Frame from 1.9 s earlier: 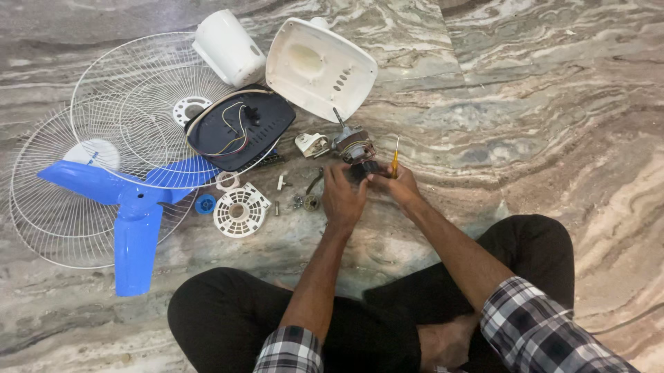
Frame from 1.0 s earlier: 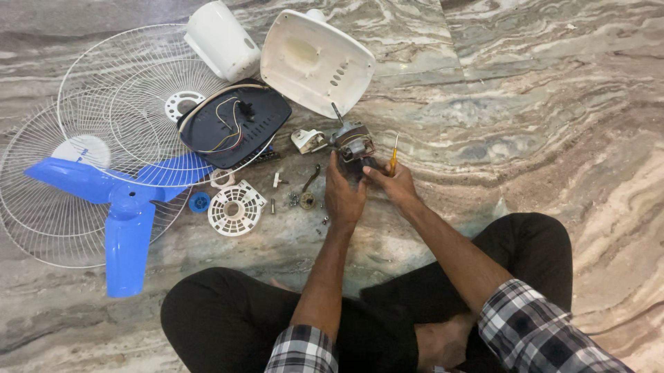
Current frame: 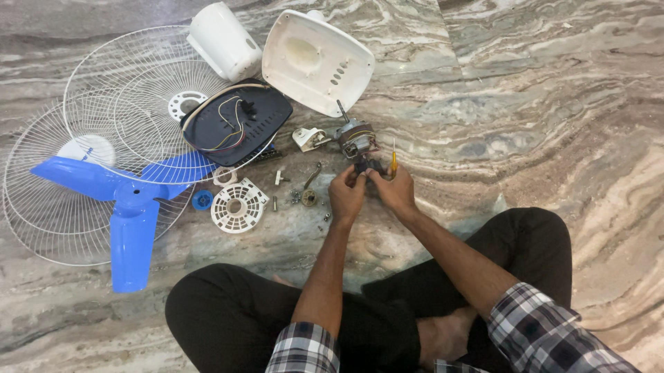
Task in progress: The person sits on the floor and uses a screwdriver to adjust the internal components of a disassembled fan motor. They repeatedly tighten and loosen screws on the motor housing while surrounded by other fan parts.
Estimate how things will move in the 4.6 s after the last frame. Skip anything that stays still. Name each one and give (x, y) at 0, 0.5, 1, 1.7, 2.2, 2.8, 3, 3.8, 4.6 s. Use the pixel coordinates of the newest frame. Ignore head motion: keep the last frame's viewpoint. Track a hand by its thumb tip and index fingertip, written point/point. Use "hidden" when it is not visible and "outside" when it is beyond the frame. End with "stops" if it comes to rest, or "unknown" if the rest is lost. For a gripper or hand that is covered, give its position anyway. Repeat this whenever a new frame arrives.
yellow-handled screwdriver: (393, 163) (394, 189) (402, 170) (406, 163) (402, 162) (400, 161) (399, 161) (401, 162) (411, 144)
metal fan motor: (355, 138) (355, 138) (355, 138) (355, 138) (355, 138) (355, 138) (351, 141) (351, 146) (368, 167)
black plastic gearbox cover: (366, 166) (379, 171) (367, 170) (365, 169) (361, 166) (359, 164) (357, 165) (362, 167) (374, 180)
left hand: (364, 172)/(358, 163) (367, 170)/(361, 166) (370, 176)/(359, 168) (353, 169)/(352, 168) (350, 170)/(346, 166) (345, 171)/(338, 161) (364, 179)/(326, 139) (361, 179)/(340, 126) (383, 197)/(352, 148)
right hand: (369, 170)/(387, 175) (398, 166)/(394, 179) (389, 170)/(381, 176) (385, 166)/(394, 174) (379, 163)/(384, 170) (378, 161)/(391, 169) (376, 162)/(391, 170) (382, 162)/(383, 174) (393, 147)/(400, 159)

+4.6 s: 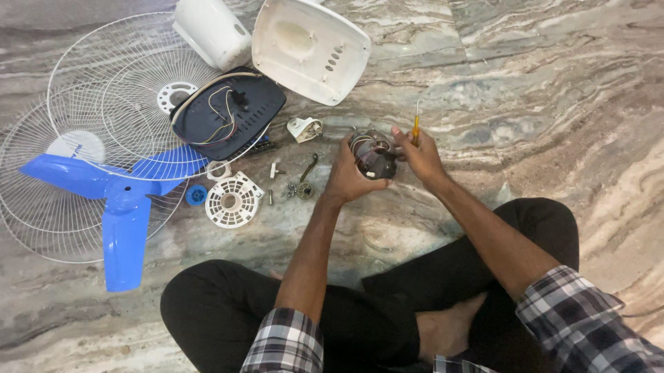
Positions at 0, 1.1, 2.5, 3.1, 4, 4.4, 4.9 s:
yellow-handled screwdriver: (416, 127) (414, 129) (402, 152) (398, 151) (425, 138) (389, 205) (345, 204)
metal fan motor: (370, 152) (365, 149) (368, 145) (370, 141) (370, 140) (378, 138) (385, 146)
black plastic gearbox cover: (378, 166) (371, 154) (375, 153) (373, 150) (370, 147) (379, 146) (389, 152)
left hand: (387, 183)/(354, 133) (382, 168)/(331, 126) (373, 165)/(340, 119) (371, 168)/(357, 109) (366, 164)/(373, 122) (371, 162)/(383, 124) (375, 163)/(391, 129)
right hand: (397, 131)/(404, 144) (387, 140)/(408, 141) (381, 166)/(387, 142) (381, 163)/(389, 146) (391, 152)/(410, 145) (377, 203)/(389, 214) (334, 208)/(336, 199)

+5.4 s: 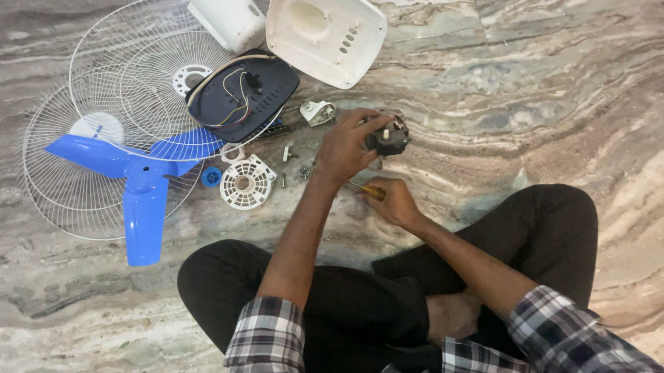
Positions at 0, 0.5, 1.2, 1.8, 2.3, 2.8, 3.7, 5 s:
yellow-handled screwdriver: (371, 192) (416, 151) (425, 168) (421, 172) (423, 169) (416, 169) (423, 153) (437, 172)
metal fan motor: (385, 132) (376, 136) (382, 138) (382, 138) (383, 141) (383, 134) (382, 152) (382, 147)
black plastic gearbox cover: (389, 141) (371, 162) (388, 171) (387, 165) (389, 164) (386, 162) (388, 157) (385, 156)
left hand: (375, 154)/(391, 117) (355, 164)/(361, 134) (396, 196)/(377, 163) (384, 181)/(371, 160) (390, 177)/(372, 143) (394, 174)/(389, 125) (407, 170)/(379, 131) (364, 136)/(370, 129)
right hand: (360, 198)/(363, 191) (399, 154)/(396, 148) (409, 169)/(408, 165) (403, 172)/(403, 166) (405, 169)/(405, 163) (398, 170)/(398, 162) (402, 153)/(402, 144) (417, 170)/(419, 167)

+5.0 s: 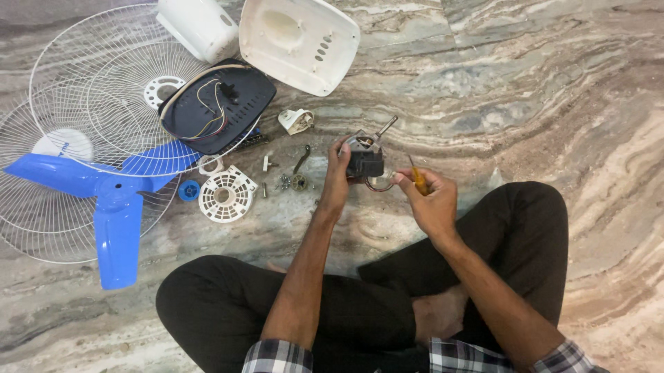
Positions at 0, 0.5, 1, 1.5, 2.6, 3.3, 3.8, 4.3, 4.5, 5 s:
yellow-handled screwdriver: (417, 177) (420, 160) (416, 154) (403, 151) (405, 170) (400, 145) (409, 151) (421, 152) (418, 155) (412, 157)
black plastic gearbox cover: (365, 164) (369, 166) (379, 168) (372, 163) (361, 159) (367, 161) (372, 161) (380, 163) (379, 162) (375, 159)
left hand: (343, 145)/(350, 137) (354, 165)/(350, 138) (372, 175)/(363, 143) (377, 179)/(360, 141) (344, 160)/(344, 136) (355, 170)/(347, 137) (373, 179)/(354, 136) (387, 174)/(363, 139) stops
right hand: (398, 177)/(399, 174) (399, 162)/(398, 155) (394, 153)/(392, 146) (381, 155)/(380, 147) (385, 171)/(383, 163) (378, 150)/(376, 143) (388, 155)/(385, 147) (400, 152)/(398, 144) (397, 155)/(396, 147) (392, 156)/(390, 147)

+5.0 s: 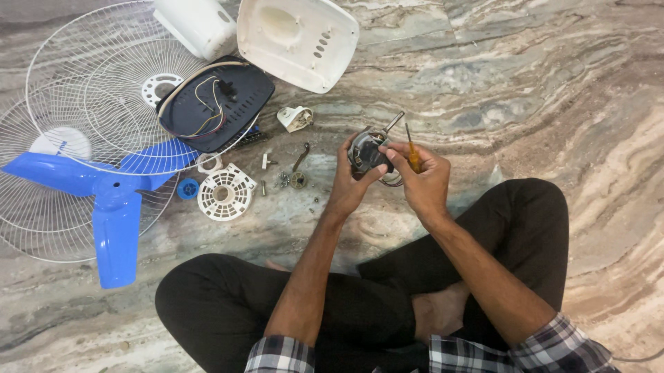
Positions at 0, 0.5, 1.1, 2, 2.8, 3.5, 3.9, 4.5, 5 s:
yellow-handled screwdriver: (413, 154) (418, 169) (414, 161) (411, 160) (391, 133) (388, 124) (380, 129) (388, 123) (405, 136)
right hand: (392, 153)/(390, 145) (397, 161)/(398, 151) (393, 157)/(393, 149) (390, 157)/(390, 147) (380, 145)/(380, 134) (377, 142)/(377, 136) (372, 141)/(374, 137) (374, 140)/(381, 128) (405, 142)/(407, 124)

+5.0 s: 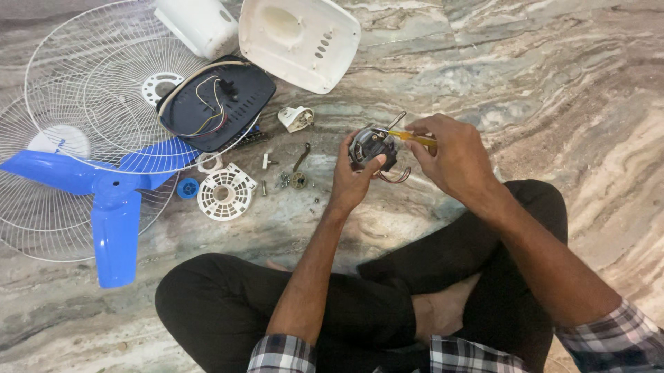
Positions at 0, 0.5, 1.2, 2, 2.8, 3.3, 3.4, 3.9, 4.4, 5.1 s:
yellow-handled screwdriver: (409, 137) (412, 148) (400, 144) (399, 141) (400, 143) (399, 142) (398, 143) (387, 137) (390, 137) (373, 129)
metal fan motor: (371, 149) (372, 148) (372, 148) (374, 146) (374, 146) (374, 146) (373, 146) (373, 146) (374, 147) (363, 138)
black plastic gearbox cover: (379, 153) (380, 153) (380, 153) (381, 151) (382, 151) (382, 151) (382, 151) (380, 151) (381, 151) (369, 143)
left hand: (382, 158)/(360, 130) (384, 157)/(360, 130) (386, 156)/(363, 128) (386, 155)/(361, 128) (387, 156)/(362, 128) (387, 156)/(362, 129) (386, 156)/(363, 128) (386, 156)/(362, 128) (387, 157)/(362, 129) (375, 146)/(353, 121)
right hand: (409, 143)/(411, 125) (404, 154)/(410, 140) (396, 152)/(402, 131) (398, 152)/(405, 134) (400, 153)/(406, 136) (401, 155)/(405, 136) (401, 155)/(406, 137) (389, 146)/(399, 133) (389, 143)/(408, 130) (382, 137)/(389, 113)

